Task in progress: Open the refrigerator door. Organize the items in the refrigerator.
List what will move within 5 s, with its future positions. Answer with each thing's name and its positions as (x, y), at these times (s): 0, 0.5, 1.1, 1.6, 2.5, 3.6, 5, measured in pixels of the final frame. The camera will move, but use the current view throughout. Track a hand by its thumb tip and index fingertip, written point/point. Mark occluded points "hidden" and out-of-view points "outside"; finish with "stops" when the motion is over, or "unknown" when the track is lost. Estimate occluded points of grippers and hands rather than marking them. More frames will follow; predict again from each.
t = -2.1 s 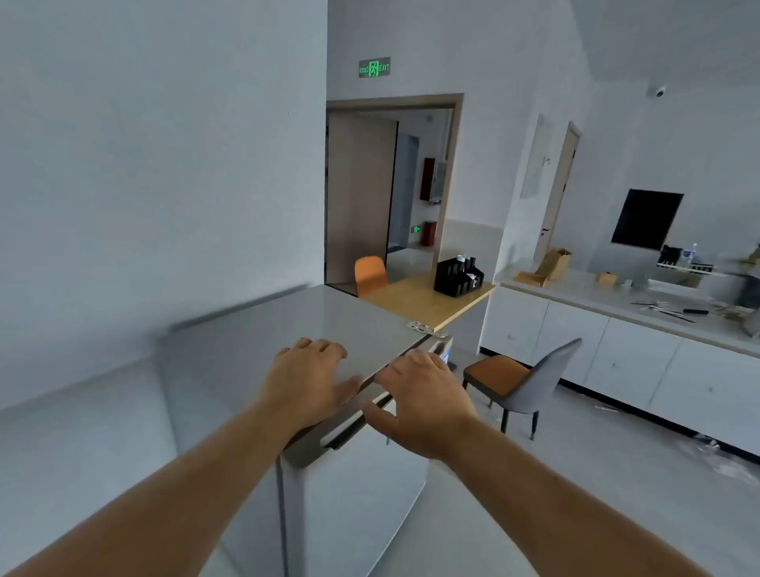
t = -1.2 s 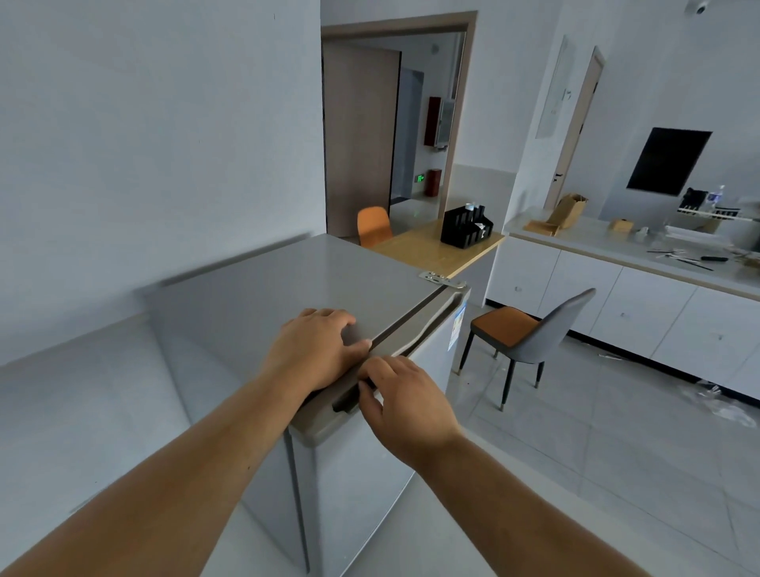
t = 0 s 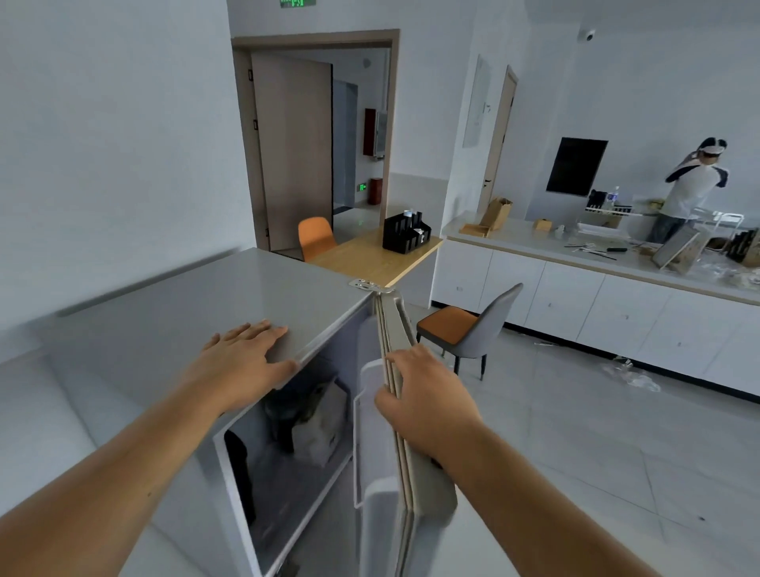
gray mini fridge door: (401, 446) (458, 440) (481, 422) (487, 417) (466, 386) stops
white bread bag with yellow label: (321, 422) (321, 422) (321, 422) (321, 422) (321, 422) (324, 412) (315, 393)
left hand: (297, 354)/(280, 319) (296, 354)/(281, 317) (294, 355)/(278, 319) (293, 354)/(277, 319) (357, 475)/(344, 457) (321, 437)/(309, 441) (283, 436)/(285, 436)
right hand: (381, 384)/(383, 372) (469, 382)/(466, 371) (491, 369)/(497, 342) (489, 367)/(499, 342) (379, 452)/(376, 442) (328, 410)/(329, 410) (279, 419)/(290, 375)

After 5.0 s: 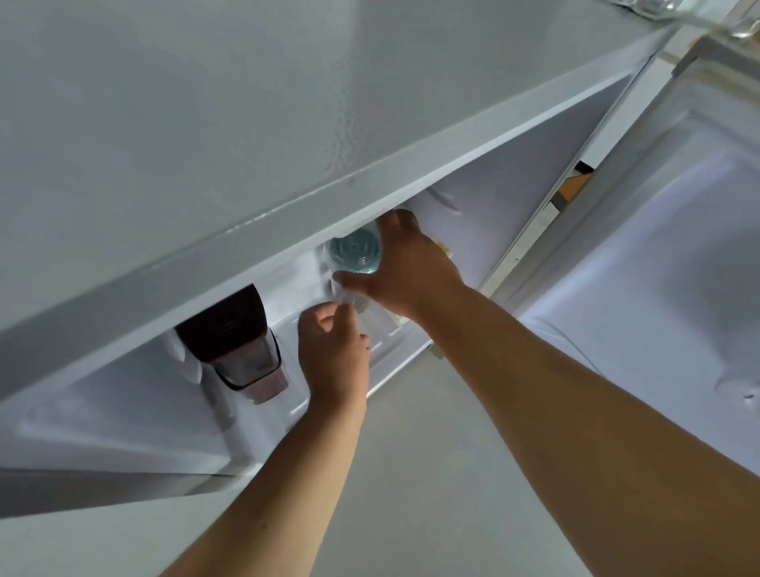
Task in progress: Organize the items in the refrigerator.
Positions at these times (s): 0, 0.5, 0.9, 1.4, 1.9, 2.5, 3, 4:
clear plastic cup: (356, 253) (358, 252) (399, 346) (378, 335) (368, 329) stops
clear plastic cup: (321, 338) (321, 338) (321, 338) (321, 338) (321, 338) (308, 330) (349, 328) (376, 320)
left hand: (341, 307)/(345, 306) (337, 265)/(345, 275) (388, 361)/(388, 356) (361, 351)/(360, 345) (359, 354)/(374, 355) (316, 332)/(327, 337) (331, 364)/(341, 354) (336, 346)/(341, 339)
right hand: (339, 280)/(373, 208) (342, 287)/(373, 219) (383, 367)/(415, 323) (355, 365)/(390, 320) (371, 358)/(381, 336) (337, 342)/(324, 333) (345, 320)/(380, 308) (367, 330)/(394, 300)

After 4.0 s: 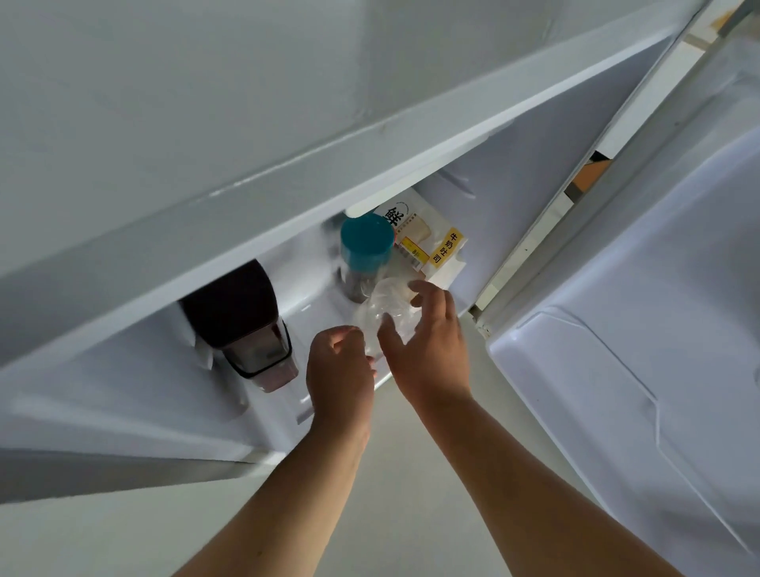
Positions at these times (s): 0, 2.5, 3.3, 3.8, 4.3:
container with dark brown lid: (243, 324) (331, 290) stops
container with dark brown lid: hidden (258, 342) (255, 339) (276, 324) (286, 329)
left hand: (348, 334)/(353, 327) (366, 352)/(330, 321) unknown
right hand: (381, 317)/(408, 287) (338, 341)/(313, 296) (271, 363)/(244, 336) (295, 357)/(272, 331) (306, 343)/(297, 315)

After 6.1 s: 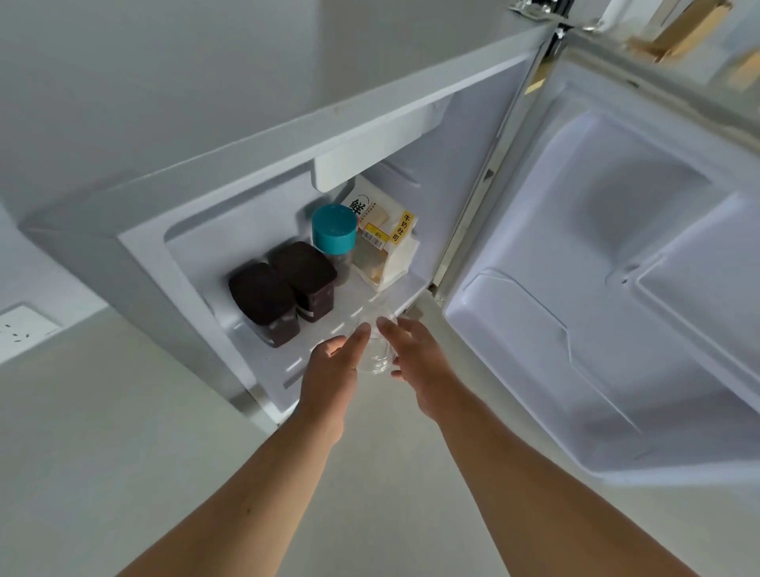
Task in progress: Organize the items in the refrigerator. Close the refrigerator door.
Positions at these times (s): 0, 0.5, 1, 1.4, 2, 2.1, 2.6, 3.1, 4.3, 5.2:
gray mini fridge door: (629, 262) (629, 262) (629, 262) (629, 262) (629, 262) (629, 262) (629, 262) (629, 262) (611, 321) (493, 325)
clear plastic cup: (375, 353) (394, 537) outside (148, 481) (183, 452) (183, 451) (188, 460) (188, 460) hidden hidden
clear plastic cup: (375, 346) (389, 510) (202, 556) (153, 467) (185, 442) (185, 442) (186, 451) (186, 451) hidden hidden
left hand: (366, 323)/(350, 332) (366, 463)/(357, 450) (199, 515)/(214, 507) (150, 448)/(171, 446) (183, 432)/(193, 432) (184, 431)/(196, 433) (188, 426)/(184, 446) (380, 414)/(376, 382) (311, 96)/(311, 29) (283, 67)/(306, 39)
right hand: (381, 316)/(388, 320) (385, 452)/(386, 427) (219, 492)/(265, 455) (174, 440)/(224, 431) (201, 432)/(234, 446) (203, 431)/(235, 443) (224, 432)/(252, 438) (380, 400)/(394, 369) outside (731, 325)/(647, 312)

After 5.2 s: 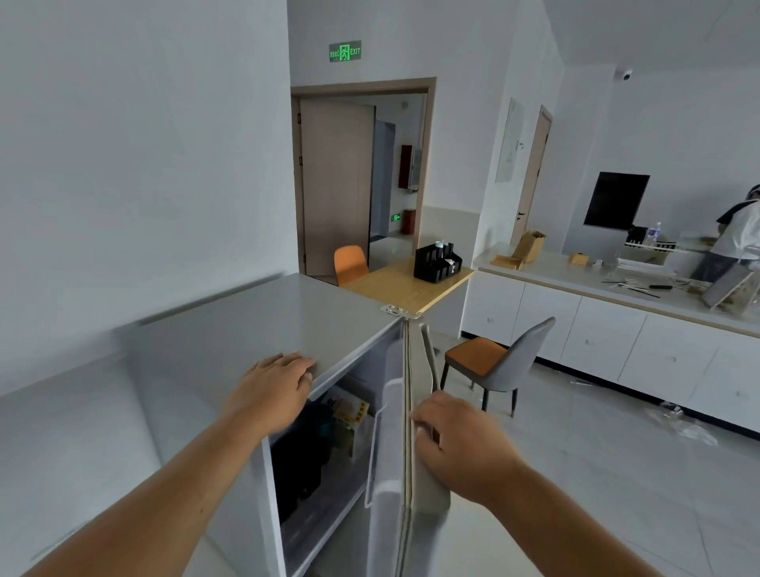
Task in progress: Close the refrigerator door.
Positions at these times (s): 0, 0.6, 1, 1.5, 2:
gray mini fridge door: (410, 458) (352, 456) (337, 452) (336, 452) (346, 451)
left hand: (306, 370)/(310, 355) (306, 371)/(313, 355) (306, 370)/(313, 352) (310, 370)/(315, 352) (354, 376)/(339, 355)
right hand: (417, 425)/(411, 426) (348, 419)/(347, 411) (323, 414)/(327, 398) (310, 410)/(319, 390) (355, 381)/(363, 365)

